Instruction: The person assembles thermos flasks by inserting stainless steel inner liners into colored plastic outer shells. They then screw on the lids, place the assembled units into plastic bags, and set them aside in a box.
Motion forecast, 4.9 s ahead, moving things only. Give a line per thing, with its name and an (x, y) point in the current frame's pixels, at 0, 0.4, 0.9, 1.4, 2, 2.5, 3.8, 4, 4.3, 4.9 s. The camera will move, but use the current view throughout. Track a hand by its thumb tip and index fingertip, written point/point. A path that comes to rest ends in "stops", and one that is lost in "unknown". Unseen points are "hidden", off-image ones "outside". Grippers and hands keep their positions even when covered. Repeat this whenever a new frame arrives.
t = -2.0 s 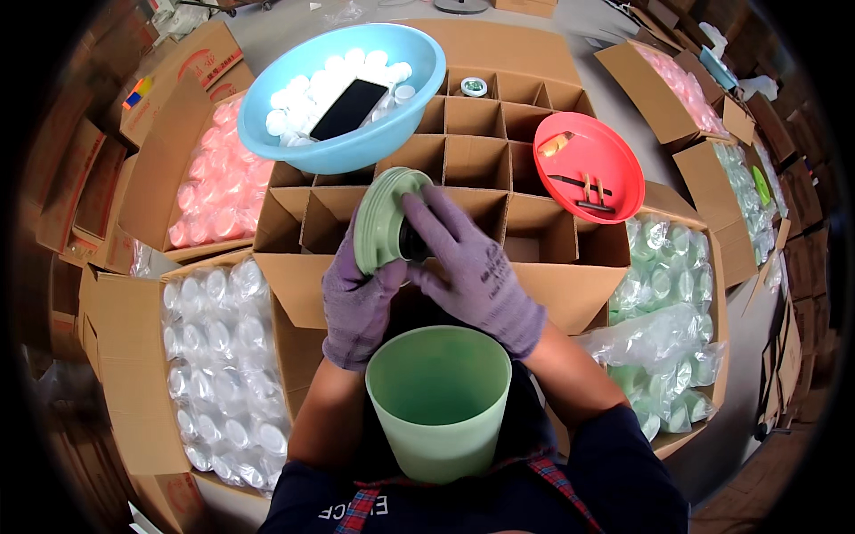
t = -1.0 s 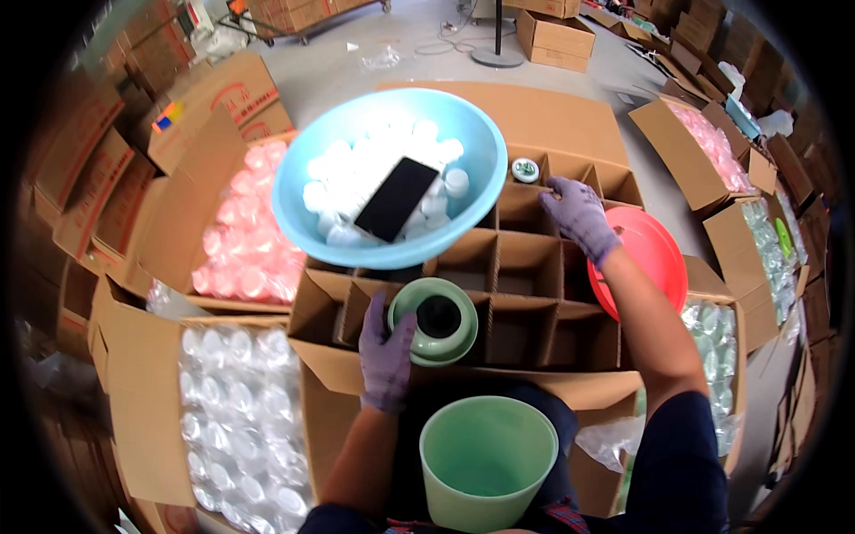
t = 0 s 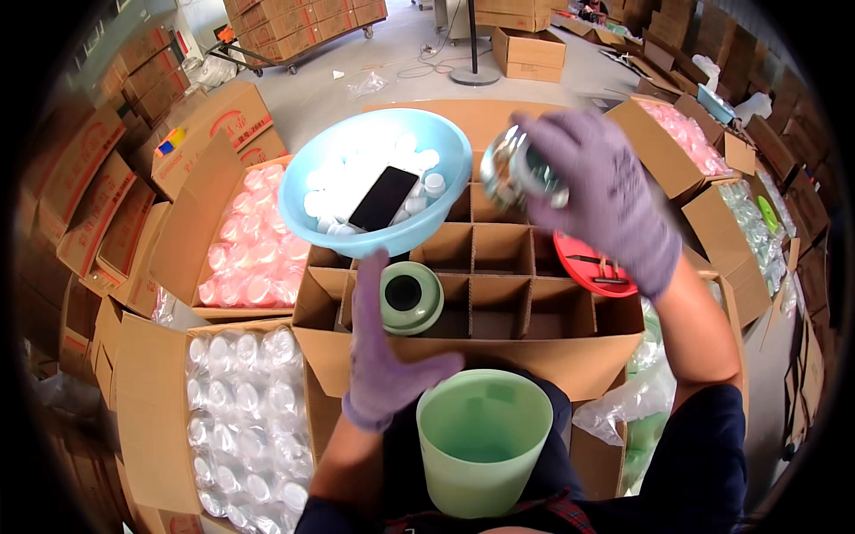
green thermos shell: (484, 441) (484, 441) (491, 474) (541, 495) (586, 464) (602, 497) hidden hidden hidden (566, 454)
shiny silver inner liner: (521, 170) (441, 297) (567, 394) (557, 449) (548, 484) (587, 519) hidden hidden hidden hidden
green cup cap: hidden hidden hidden (445, 513) (461, 507) stops
left hand: (462, 363)/(383, 262) (434, 308)/(354, 230) (458, 530)/(437, 452) outside/(447, 492) outside/(540, 487) outside/(585, 532) (430, 454)/(410, 407) (340, 224)/(327, 193) (333, 192)/(332, 174) (509, 523)/(493, 499)
right hand: (535, 192)/(522, 124) (539, 337)/(553, 248) (599, 405)/(568, 322) (581, 492)/(580, 464) (585, 478)/(586, 454) (582, 465)/(580, 440) unknown

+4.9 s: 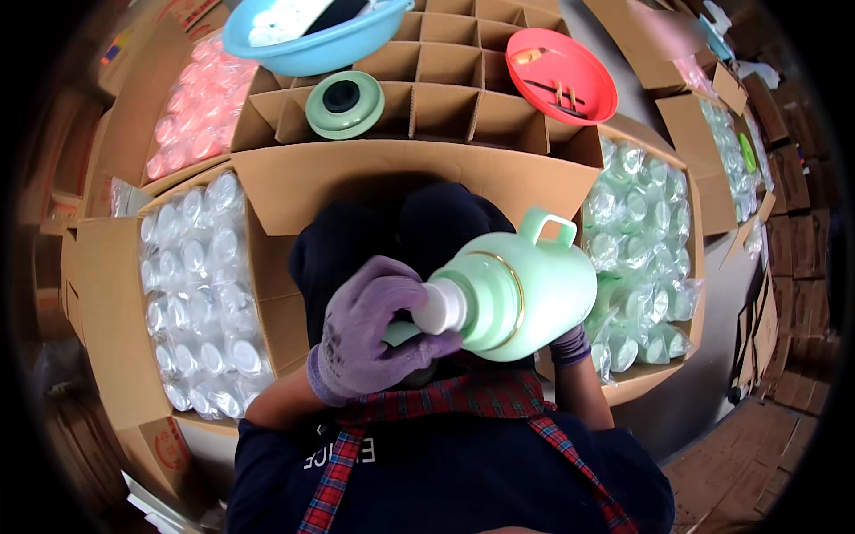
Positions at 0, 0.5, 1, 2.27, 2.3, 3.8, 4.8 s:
green thermos shell: (518, 294) (516, 295) (516, 298) (424, 316) (430, 326) (422, 261) (412, 257)
green screw base with black center: (345, 104) (345, 104) (345, 104) (345, 104) (345, 104) (371, 103) (414, 214)
shiny silver inner liner: hidden hidden hidden (426, 309) (426, 307) (420, 239) hidden
green cup cap: (402, 334) (407, 351) (286, 309) hidden hidden hidden hidden
white stopper: (438, 306) (424, 291) (420, 291) hidden hidden hidden hidden
left hand: (450, 343)/(425, 297) (401, 371)/(382, 316) (300, 369)/(252, 272) (363, 370)/(362, 361) (339, 361)/(342, 347) (401, 161)/(354, 74) (340, 209)/(357, 189)
right hand: (528, 294)/(530, 264) (529, 304)/(533, 270) (526, 305)/(532, 272) (406, 318)/(438, 286) (384, 300)/(423, 275) (393, 67)/(374, 113) (510, 359)/(440, 302)

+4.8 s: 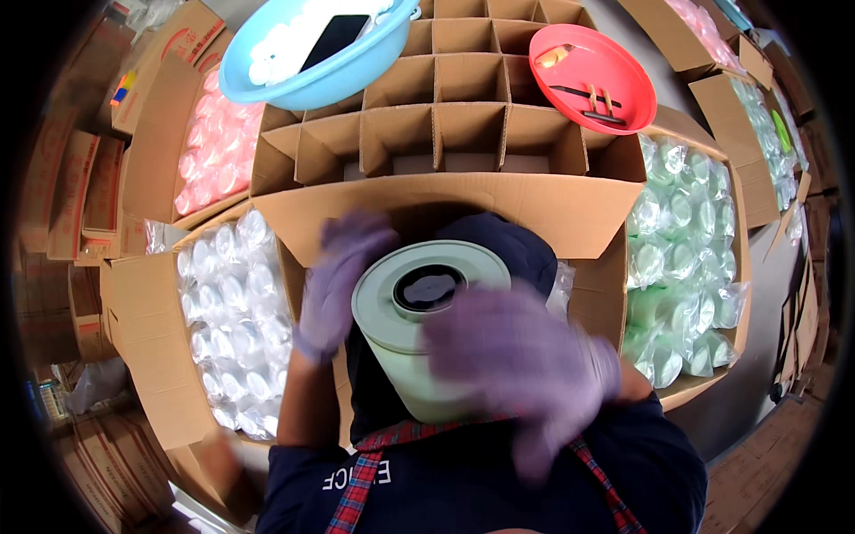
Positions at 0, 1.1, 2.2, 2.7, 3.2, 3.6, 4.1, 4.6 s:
green thermos shell: (427, 350) (441, 363) (484, 433) (473, 372) (478, 407) (472, 427) (484, 430) (427, 323)
green screw base with black center: (430, 294) (439, 302) (486, 431) (475, 361) (490, 399) (510, 421) (525, 431) (398, 256)
two-pronged hand tool: (601, 105) (601, 105) (601, 105) (596, 102) (514, 401) (528, 416) (540, 428) (674, 129)
left hand: (360, 269)/(379, 239) (377, 276)/(408, 232) (428, 360)/(428, 364) (411, 314)/(428, 312) (458, 326)/(472, 327) (513, 352)/(510, 354) (457, 418)/(432, 405) (353, 344)/(350, 319)
right hand: (522, 455)/(460, 386) (475, 405)/(457, 276) (499, 441)/(478, 424) (595, 121)/(598, 104) (576, 381)/(554, 343) (537, 477)/(517, 469) (536, 421)/(552, 412) (686, 133)/(683, 126)

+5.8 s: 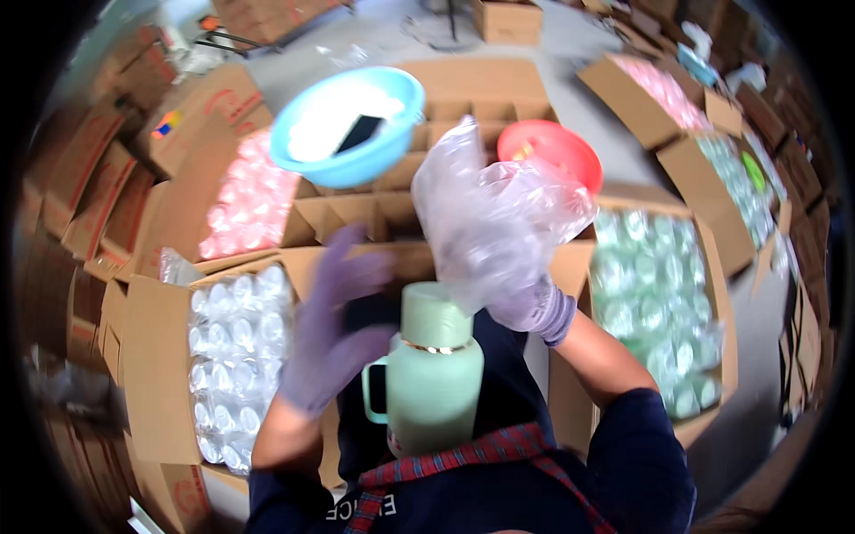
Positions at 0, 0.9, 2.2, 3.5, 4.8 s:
green cup cap: (437, 315) (437, 315) (437, 315) (415, 345) hidden
clear plastic bag: (494, 214) (354, 221) (376, 240) (435, 370) hidden
left hand: (381, 323)/(350, 236) (292, 252)/(256, 211) (343, 236)/(336, 193) (391, 466)/(392, 450) (224, 396)/(217, 378)
right hand: (478, 288)/(464, 258) (443, 225)/(441, 215) (398, 237)/(406, 227) (500, 465)/(485, 451) (582, 483)/(584, 483)

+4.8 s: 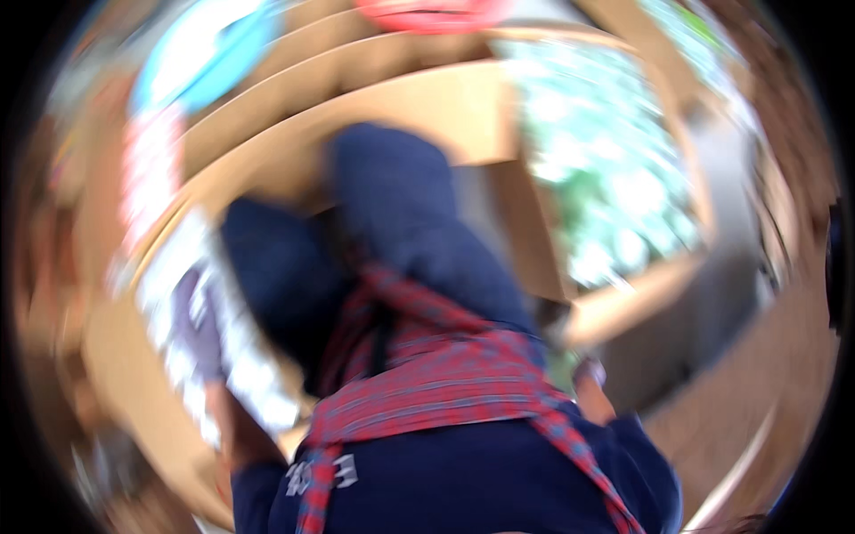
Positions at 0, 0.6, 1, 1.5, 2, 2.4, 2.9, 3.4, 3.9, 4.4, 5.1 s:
clear plastic bag: hidden (295, 359) (252, 254) (624, 99) hidden hidden hidden hidden hidden hidden hidden
white thermos shell: hidden hidden hidden hidden hidden hidden (309, 375) (271, 250) (447, 181) (472, 167) (501, 145)
white cup cap: hidden hidden hidden hidden hidden hidden hidden hidden (357, 304) (389, 298) (386, 203)
gray screw base with black center: hidden hidden hidden hidden hidden hidden hidden (246, 146) (362, 83) (495, 45) (565, 62)
left hand: (206, 290)/(196, 271) (302, 365)/(285, 357) (237, 294)/(233, 281) (218, 267)/(213, 254) (251, 330)/(246, 326) (254, 397)/(246, 395) (306, 379)/(283, 368) (184, 408)/(181, 352) (330, 316)/(335, 292) (371, 308)/(367, 253) (400, 244)/(331, 180)
right hand: (578, 365)/(579, 365) (629, 300)/(626, 294) (276, 296)/(257, 259) (645, 141)/(646, 131) (538, 158)/(538, 145) (563, 184)/(561, 154) (616, 106)/(606, 91) (314, 330)/(272, 176) (491, 62)/(486, 52) (573, 70)/(548, 69) (595, 123)/(578, 132)

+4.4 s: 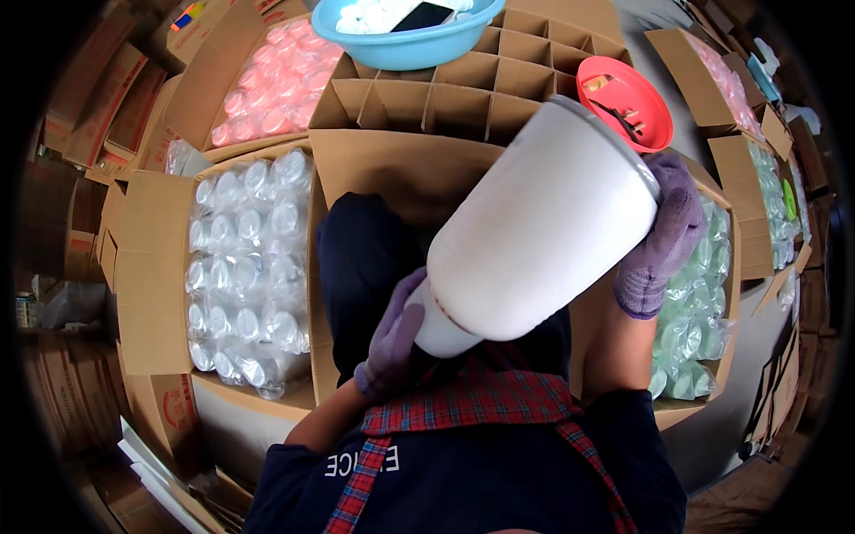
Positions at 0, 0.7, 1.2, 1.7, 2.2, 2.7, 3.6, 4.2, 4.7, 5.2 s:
white thermos shell: (541, 227) (567, 214) (579, 227) (602, 277) (460, 299) (470, 299) (465, 277) (465, 277) (465, 277) (467, 267)
white cup cap: (441, 320) (473, 235) (464, 271) (619, 92) (627, 81) stops
gray screw base with black center: (604, 140) (646, 162) (668, 176) (683, 222) (496, 225) (503, 219) (453, 88) (437, 87) (400, 100) (401, 101)
thin black blade tool: (612, 113) (612, 113) (612, 113) (612, 113) (612, 113) (612, 113) (612, 113) hidden hidden (590, 140)
left hand: (436, 322)/(438, 275) (483, 273)/(459, 202) (467, 278)/(463, 204) (625, 110)/(609, 55) (409, 237)/(432, 202) (432, 235)/(458, 193) (439, 130)/(428, 82) (397, 84)/(406, 79) (370, 109)/(348, 90) (428, 269)/(428, 233)
right hand: (653, 175)/(634, 168) (647, 214)/(631, 218) (670, 218)/(665, 224) (700, 267)/(687, 270) (478, 285)/(484, 262) (528, 262)/(541, 195) (470, 126)/(488, 66) (603, 113)/(603, 110) (595, 102)/(592, 101) (605, 105)/(595, 95)

